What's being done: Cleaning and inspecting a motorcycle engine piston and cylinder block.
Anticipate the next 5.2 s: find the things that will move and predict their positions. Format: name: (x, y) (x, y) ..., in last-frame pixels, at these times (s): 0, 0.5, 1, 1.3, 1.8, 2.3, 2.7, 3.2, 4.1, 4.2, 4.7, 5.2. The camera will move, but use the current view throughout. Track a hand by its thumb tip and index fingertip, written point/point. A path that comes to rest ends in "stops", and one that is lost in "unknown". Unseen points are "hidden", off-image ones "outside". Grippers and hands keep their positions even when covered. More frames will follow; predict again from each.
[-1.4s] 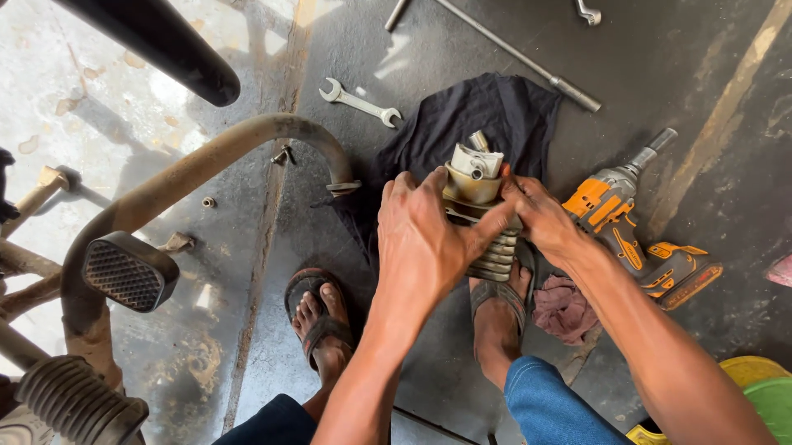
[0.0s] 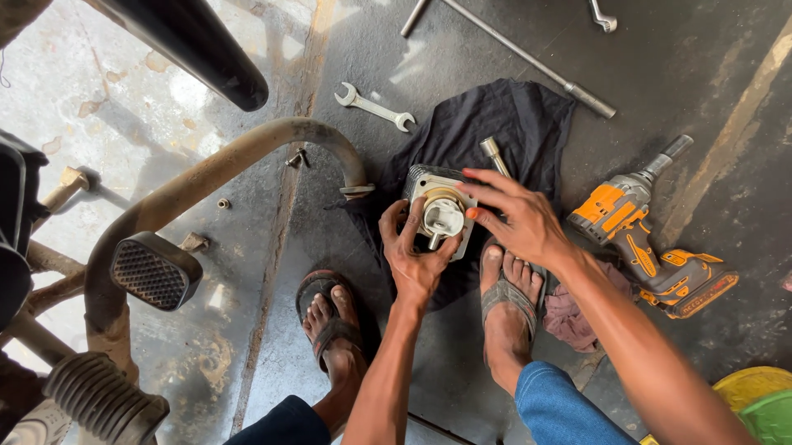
chrome socket with extension bar: (500, 167) (500, 167) (500, 167) (500, 167) (500, 167) (526, 166) (504, 193) (416, 246) (418, 245) (417, 249) (415, 250) (428, 243)
left hand: (458, 233)/(423, 196) (447, 253)/(447, 186) (446, 248)/(459, 196) (451, 242)/(458, 197) (441, 239)/(452, 197) (443, 237)/(454, 192) (445, 243)/(450, 203) (444, 249)/(451, 205) (444, 251)/(452, 208) (444, 251)/(451, 209) (443, 252)/(449, 209) (435, 252)/(449, 206)
right hand: (473, 211)/(462, 182) (528, 241)/(535, 226) (514, 255)/(513, 245) (509, 251)/(506, 244) (515, 259)/(513, 236) (512, 188)/(526, 179) (517, 208)/(516, 191) (478, 261)/(444, 228) (484, 255)/(448, 226) (484, 254)/(447, 227) (488, 257)/(451, 230) (486, 251)/(449, 228)

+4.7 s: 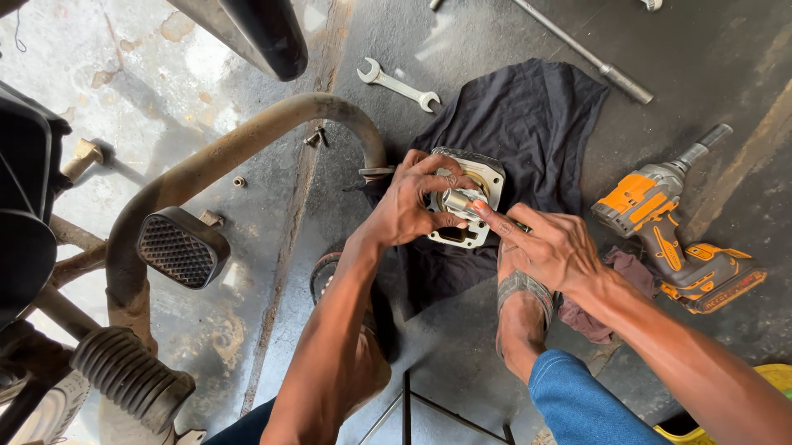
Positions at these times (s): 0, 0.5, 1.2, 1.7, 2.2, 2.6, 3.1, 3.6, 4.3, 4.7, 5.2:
chrome socket with extension bar: (491, 214) (488, 214) (490, 212) (486, 211) (482, 207) (485, 209) (483, 199) (486, 203) (543, 160) (533, 155) (525, 162)
left hand: (465, 231)/(474, 187) (457, 232)/(475, 184) (447, 225)/(454, 170) (425, 222)/(452, 171) (425, 223)/(452, 171) (424, 221)/(449, 170) (421, 224)/(448, 171) (426, 224)/(451, 169) (507, 218)/(454, 152) (494, 193)/(445, 157) unknown
right hand: (511, 239)/(476, 208) (508, 233)/(474, 207) (508, 228)/(474, 200) (506, 227)/(471, 199) (501, 223)/(468, 193) (502, 221)/(469, 193) (502, 220)/(471, 190) (502, 219)/(473, 190) (551, 178)/(549, 155) (546, 176)/(547, 157) (539, 186)/(536, 163)

